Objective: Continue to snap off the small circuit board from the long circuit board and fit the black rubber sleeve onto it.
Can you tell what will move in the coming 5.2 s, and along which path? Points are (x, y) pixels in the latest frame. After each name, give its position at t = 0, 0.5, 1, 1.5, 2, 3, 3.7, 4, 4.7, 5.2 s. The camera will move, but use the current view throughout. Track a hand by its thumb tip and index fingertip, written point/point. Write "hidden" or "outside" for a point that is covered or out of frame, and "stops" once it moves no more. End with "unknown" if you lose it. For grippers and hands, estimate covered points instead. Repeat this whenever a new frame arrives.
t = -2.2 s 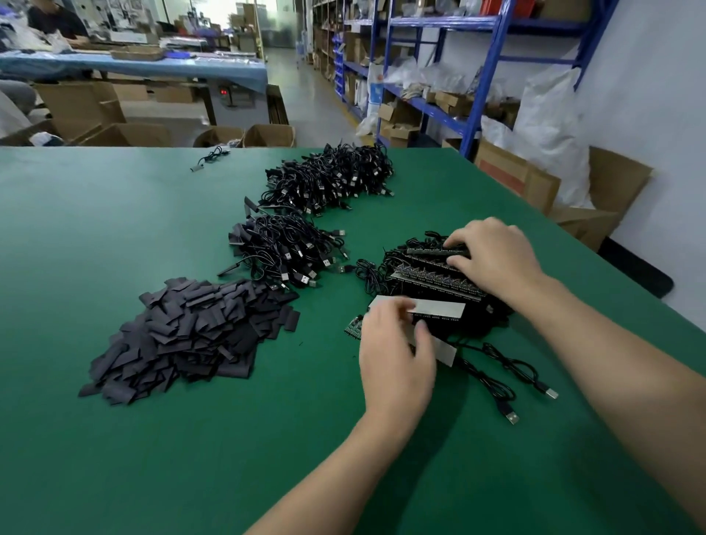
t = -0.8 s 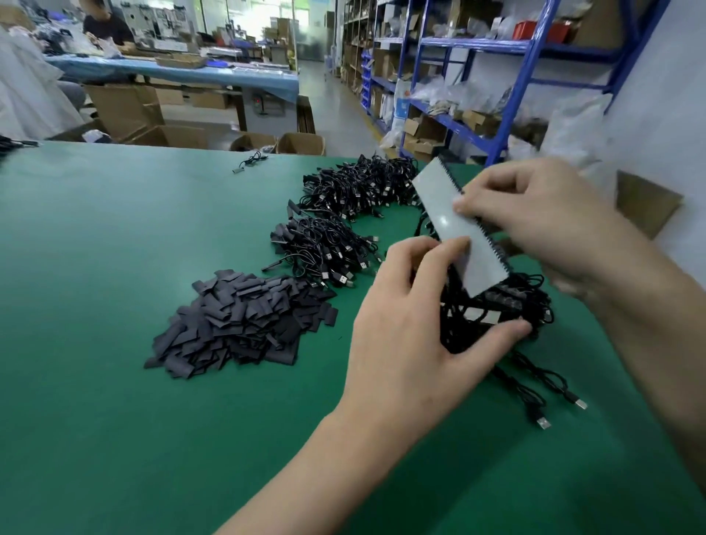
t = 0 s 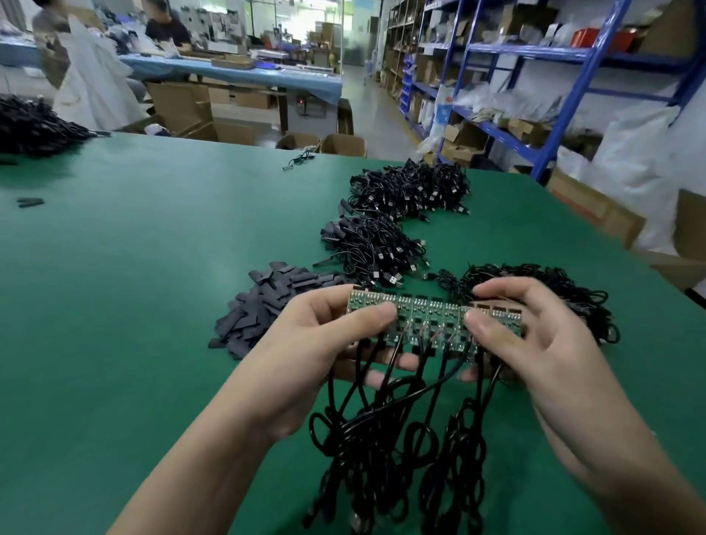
long circuit board with black cables: (434, 322) (397, 371) (378, 370) (381, 378) (385, 360) stops
small circuit board with USB cable: hidden hidden hidden (353, 348) (428, 268) (387, 333) (380, 338) (380, 342) (387, 343) (384, 351)
left hand: (394, 308)/(403, 312) (364, 353)/(365, 368) (359, 362)/(358, 367) (356, 344)/(353, 349) (343, 328)/(341, 317) (362, 352)/(364, 339) (366, 354)/(364, 339) (369, 355)/(369, 340) (371, 355)/(371, 340) (372, 364)/(371, 352)
right hand: (474, 324)/(472, 296) (409, 367)/(415, 366) (359, 369)/(364, 372) (357, 361)/(354, 350) (433, 280)/(414, 299) (376, 335)/(379, 352) (378, 339)/(369, 351) (373, 349)/(370, 355) (375, 350)/(371, 358) (372, 363)/(373, 364)

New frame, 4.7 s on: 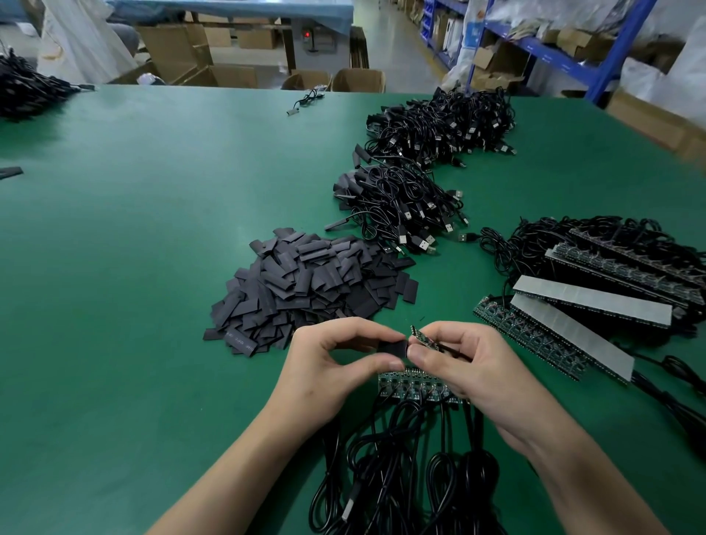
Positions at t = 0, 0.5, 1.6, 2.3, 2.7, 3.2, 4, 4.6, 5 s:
small circuit board with USB cable: (422, 339) (418, 345) (405, 351) (403, 360) stops
black rubber sleeve: (392, 349) (391, 359) (380, 348) (380, 358) (382, 359) (381, 357) (380, 351) (385, 359) (385, 360)
left hand: (402, 357)/(401, 336) (403, 364)/(402, 347) (393, 357)/(387, 339) (395, 368)/(392, 348) (393, 371)/(391, 351) (394, 363)/(392, 347) (394, 359)/(390, 343) (400, 364)/(394, 348) (400, 366)/(395, 351)
right hand: (407, 348)/(402, 357) (403, 360)/(405, 362) (410, 350)/(423, 385) (407, 357)/(418, 391) (409, 355)/(417, 381) (407, 354)/(414, 382) (417, 354)/(421, 371) (408, 359)/(411, 381) (406, 358)/(405, 377)

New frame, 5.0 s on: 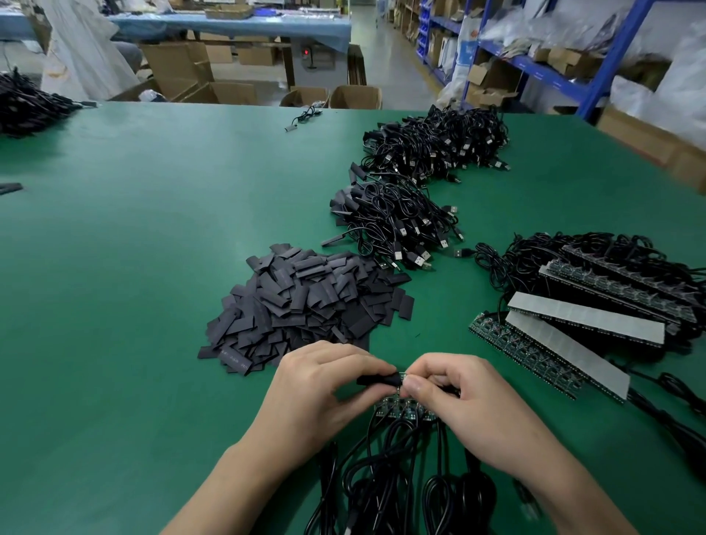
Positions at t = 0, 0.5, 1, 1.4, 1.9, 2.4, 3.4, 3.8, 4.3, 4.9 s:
long circuit board with black cables: (413, 408) (413, 408) (413, 408) (413, 408) (413, 408) (413, 408) (414, 407) (410, 398) (414, 399) (420, 428)
small circuit board with USB cable: (402, 378) (401, 379) (399, 376) (393, 351) (393, 346) (383, 343) hidden hidden hidden hidden
black rubber sleeve: (379, 379) (381, 380) (379, 375) (385, 349) (389, 344) (381, 342) hidden hidden hidden hidden
small circuit board with USB cable: hidden hidden hidden hidden hidden hidden hidden hidden (378, 381) (409, 373)
left hand: (394, 386)/(390, 371) (395, 384)/(387, 369) (392, 378)/(386, 363) (377, 357)/(368, 330) (373, 353)/(374, 328) (364, 340)/(364, 327) (386, 406)/(381, 376) (386, 389)/(384, 384) (382, 378)/(378, 376) (365, 339)/(365, 322)
right hand: (401, 378)/(400, 398) (401, 377)/(399, 399) (405, 373)/(403, 392) (418, 357)/(404, 374) (404, 358)/(396, 373) (419, 378)/(417, 396) (386, 376)/(386, 378) (386, 388)/(391, 396) (389, 388)/(383, 380) (379, 398)/(357, 400)

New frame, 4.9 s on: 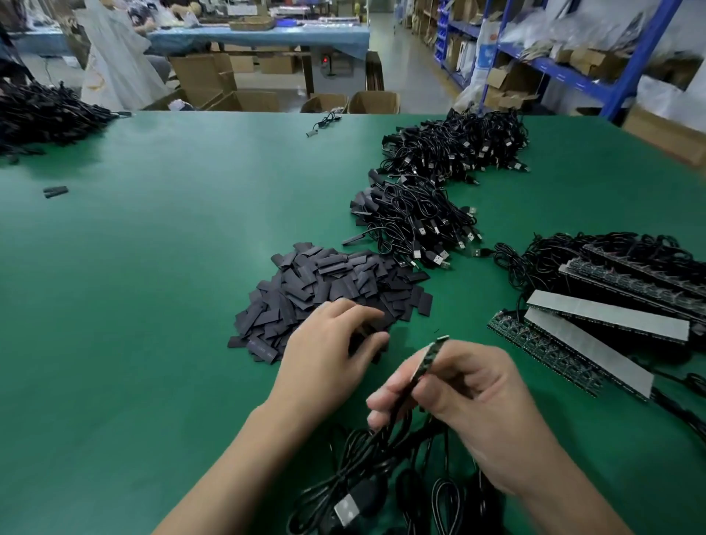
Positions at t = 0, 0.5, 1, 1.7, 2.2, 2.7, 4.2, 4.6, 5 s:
small circuit board with USB cable: (431, 354) (432, 271) (450, 267) (477, 298) (392, 383) (641, 275) (423, 342) (420, 358) (425, 354)
black rubber sleeve: hidden hidden hidden hidden hidden hidden (383, 343) (387, 363) (402, 359)
left hand: (386, 332)/(386, 316) (391, 343)/(413, 349) (375, 363)/(400, 359) (361, 372)/(368, 375) (380, 356)/(386, 336) (346, 465)/(356, 440) (406, 348)/(407, 348) (418, 375)/(408, 372) (415, 369)/(411, 345)
right hand: (404, 376)/(383, 377) (437, 293)/(417, 295) (442, 290)/(427, 302) (466, 319)/(445, 331) (385, 408)/(387, 423) (625, 298)/(569, 319) (433, 340)/(424, 356) (418, 358)/(413, 364) (419, 360)/(416, 370)

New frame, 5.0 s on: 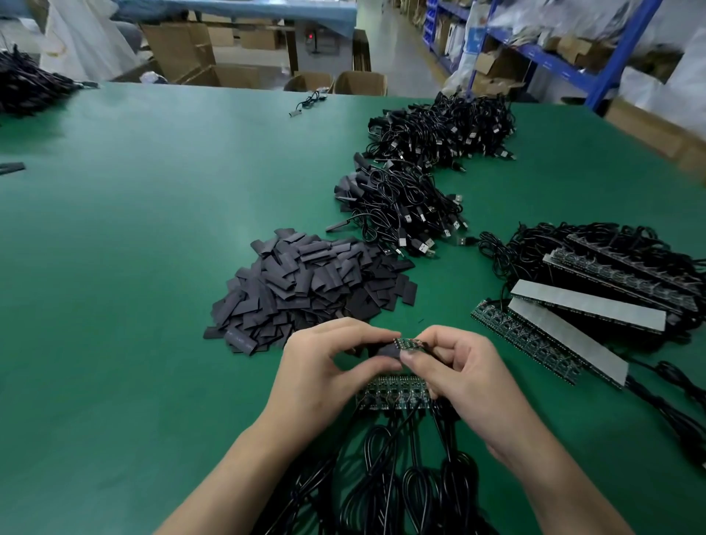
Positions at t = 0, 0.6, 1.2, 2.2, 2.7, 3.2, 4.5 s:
small circuit board with USB cable: (409, 345) (415, 340) (409, 336) (405, 343) (404, 350) (404, 344) (400, 328)
black rubber sleeve: (385, 351) (386, 349) (373, 339) (376, 345) (381, 351) (377, 346) (396, 326)
left hand: (399, 360)/(395, 336) (396, 356)/(397, 337) (387, 345)/(385, 327) (390, 352)/(385, 334) (397, 356)/(393, 338) (390, 349)/(387, 333) (379, 331)/(378, 311)
right hand: (403, 352)/(399, 362) (404, 348)/(396, 355) (427, 331)/(418, 356) (416, 336)/(410, 362) (401, 345)/(398, 368) (409, 351)/(414, 368) (417, 338)/(404, 347)

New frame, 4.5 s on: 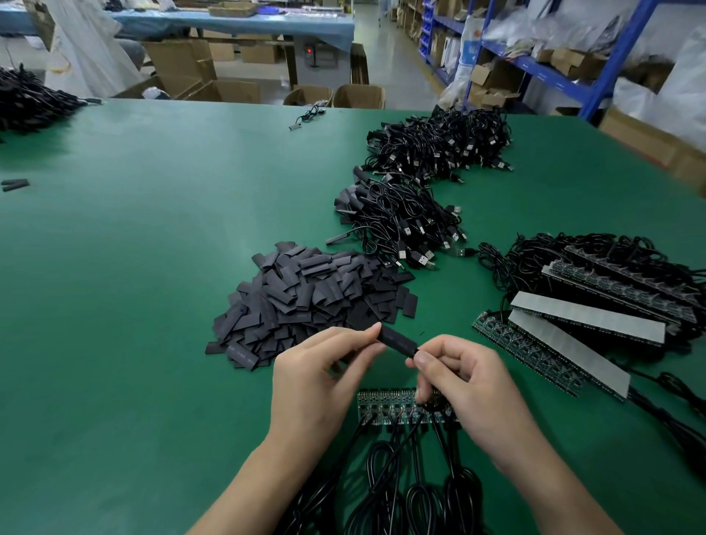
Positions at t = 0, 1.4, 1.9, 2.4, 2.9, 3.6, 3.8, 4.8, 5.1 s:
left hand: (380, 346)/(379, 326) (392, 430)/(366, 389) (382, 388)/(376, 382) (381, 393)/(383, 392) (379, 392)/(381, 395) (379, 393)/(379, 395) (379, 393)/(379, 396) (386, 386)/(388, 386) (389, 387)/(387, 385)
right hand: (419, 353)/(406, 362) (388, 201)/(390, 205) (380, 387)/(390, 396) (385, 395)/(392, 405) (381, 395)/(388, 405) (380, 395)/(389, 407) (380, 395)/(390, 407) (384, 385)/(402, 406) (382, 381)/(398, 404)

